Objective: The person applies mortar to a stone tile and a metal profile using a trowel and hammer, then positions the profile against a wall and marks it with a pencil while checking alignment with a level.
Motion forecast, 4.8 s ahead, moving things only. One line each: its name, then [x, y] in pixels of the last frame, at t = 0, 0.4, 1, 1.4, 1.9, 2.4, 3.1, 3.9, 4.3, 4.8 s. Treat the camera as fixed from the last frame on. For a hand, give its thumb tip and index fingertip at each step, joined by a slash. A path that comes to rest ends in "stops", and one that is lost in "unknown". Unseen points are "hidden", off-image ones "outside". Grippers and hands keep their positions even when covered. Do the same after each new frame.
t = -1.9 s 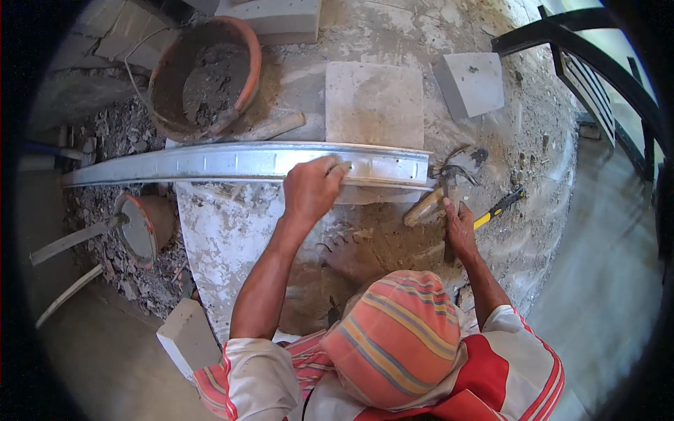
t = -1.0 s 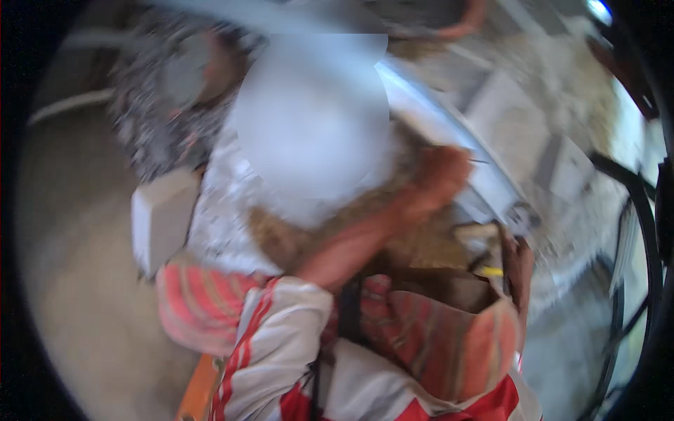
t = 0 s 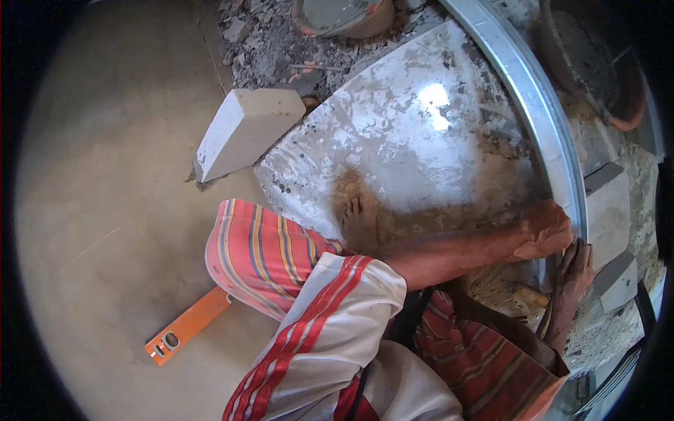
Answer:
long silver metal channel profile: [532, 95] [531, 88] [536, 124] [528, 110] [468, 34] [465, 27] hidden outside [151, 78] [136, 115]
wooden-handled claw hammer: [552, 305] [553, 297] [544, 328] hidden hidden hidden hidden hidden hidden hidden
left hand: [556, 250]/[551, 247] [549, 244]/[543, 241] [504, 117]/[501, 134] [498, 113]/[497, 117] [488, 37]/[482, 48] [505, 61]/[494, 53] unknown
right hand: [576, 243]/[578, 240] [588, 253]/[589, 250] [498, 293]/[504, 293] [545, 274]/[559, 263] [561, 182]/[572, 179] [581, 223]/[584, 223] [599, 228]/[607, 221] [324, 73]/[350, 48] [268, 115]/[284, 101] [258, 144]/[272, 115]

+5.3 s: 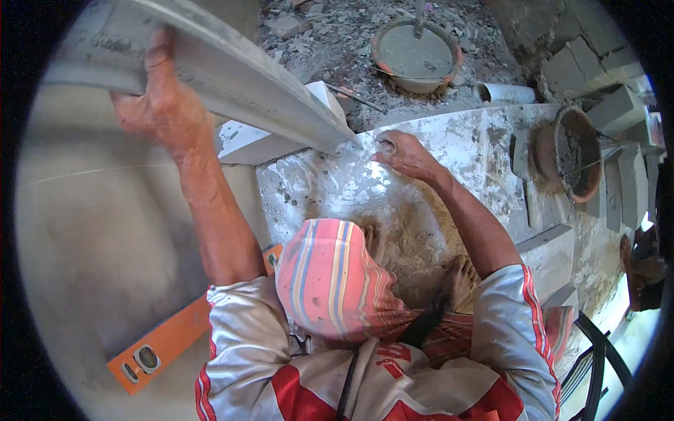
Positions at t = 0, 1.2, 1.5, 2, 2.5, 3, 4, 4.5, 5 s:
long silver metal channel profile: [174, 53] [200, 62] [175, 61] [159, 86] [153, 89] [170, 66] [212, 64] [227, 58] [184, 61]
left hand: [167, 30]/[139, 34] [168, 29]/[137, 35] [160, 42]/[133, 44] [147, 66]/[125, 77] [143, 70]/[118, 80] [163, 49]/[127, 52] [189, 54]/[153, 46] [193, 45]/[156, 35] [194, 64]/[169, 50]
right hand: [372, 160]/[378, 142] [376, 157]/[383, 142] [356, 150]/[363, 116] [335, 150]/[331, 89] [326, 142]/[312, 96] [336, 137]/[312, 95] [331, 133]/[315, 95] [330, 131]/[315, 95] [332, 135]/[317, 93]

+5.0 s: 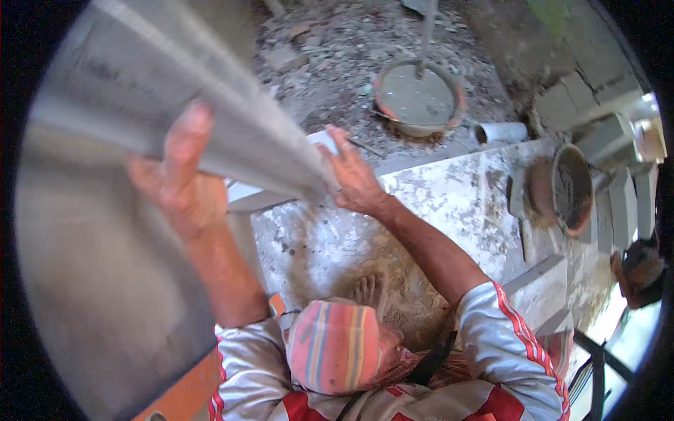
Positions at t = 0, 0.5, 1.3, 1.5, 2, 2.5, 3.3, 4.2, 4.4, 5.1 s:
long silver metal channel profile: [179, 100] [175, 119] [184, 114] [171, 129] [160, 144] [156, 140] [225, 78] [215, 132] [219, 131] [186, 132]
left hand: [196, 117]/[164, 89] [181, 94]/[155, 100] [187, 94]/[160, 103] [180, 110]/[142, 112] [158, 129]/[132, 129] [163, 125]/[139, 116] [241, 91]/[185, 62] [199, 132]/[178, 99] [186, 132]/[165, 105] [174, 122]/[150, 115]
right hand: [334, 186]/[321, 143] [332, 193]/[317, 146] [347, 210]/[351, 152] [339, 216]/[346, 156] [336, 213]/[348, 166] [339, 205]/[348, 168] [355, 208]/[348, 143] [522, 241]/[527, 213] [526, 268]/[533, 256] [498, 230]/[501, 220]

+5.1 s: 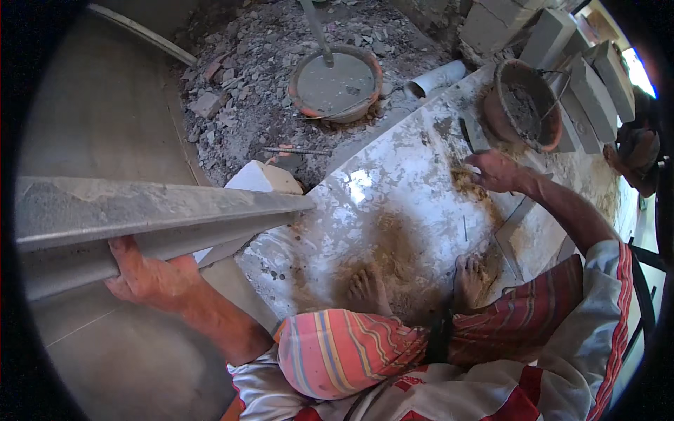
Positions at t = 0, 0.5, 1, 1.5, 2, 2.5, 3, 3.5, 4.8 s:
long silver metal channel profile: [126, 226] [152, 266] [166, 288] [179, 249] [211, 202] [208, 201] [210, 202] [210, 205] [119, 263]
thin steel rod chisel: [296, 151] [299, 150] [292, 153] [281, 154] hidden hidden hidden hidden [426, 163]
left hand: [110, 228]/[99, 224] [145, 257]/[110, 255] [123, 284]/[91, 276] [125, 263]/[103, 254] [132, 220]/[118, 208] [128, 217]/[122, 203] [131, 215]/[126, 203] [130, 217]/[126, 206] [112, 263]/[97, 252]
right hand: [468, 177]/[467, 165] [332, 153]/[333, 150] [319, 157]/[321, 157] [304, 159]/[306, 157] [349, 134]/[348, 123] [426, 148]/[424, 135] [428, 149]/[428, 138] [424, 149]/[421, 139] [439, 153]/[427, 138]

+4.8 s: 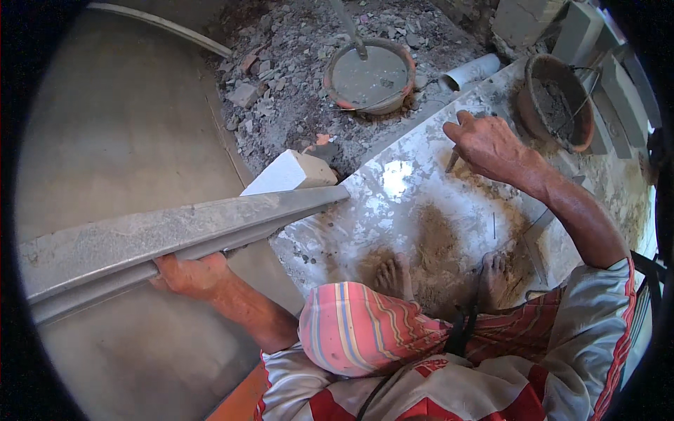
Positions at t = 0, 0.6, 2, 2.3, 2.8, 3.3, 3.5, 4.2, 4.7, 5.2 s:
long silver metal channel profile: [158, 240] [155, 256] [154, 350] [147, 343] [142, 330] [141, 322] [138, 321] [123, 310] [131, 312] [148, 310]
thin steel rod chisel: [454, 158] [448, 162] [454, 152] [454, 152] [454, 153] [453, 154] [457, 151] [457, 149] [452, 148] [405, 97]
left hand: [151, 239]/[137, 230] [154, 257]/[136, 242] [148, 341]/[147, 349] [141, 332]/[140, 346] [140, 319]/[142, 337] [141, 317]/[140, 336] [138, 316]/[134, 343] [127, 313]/[98, 334] [130, 319]/[103, 313] [133, 326]/[109, 317]
right hand: [467, 148]/[456, 134] [463, 153]/[449, 140] [471, 134]/[467, 122] [471, 134]/[465, 121] [472, 134]/[465, 119] [477, 132]/[469, 117] [476, 129]/[471, 115] [474, 128]/[465, 111] [467, 124]/[465, 113] [407, 114]/[405, 99]

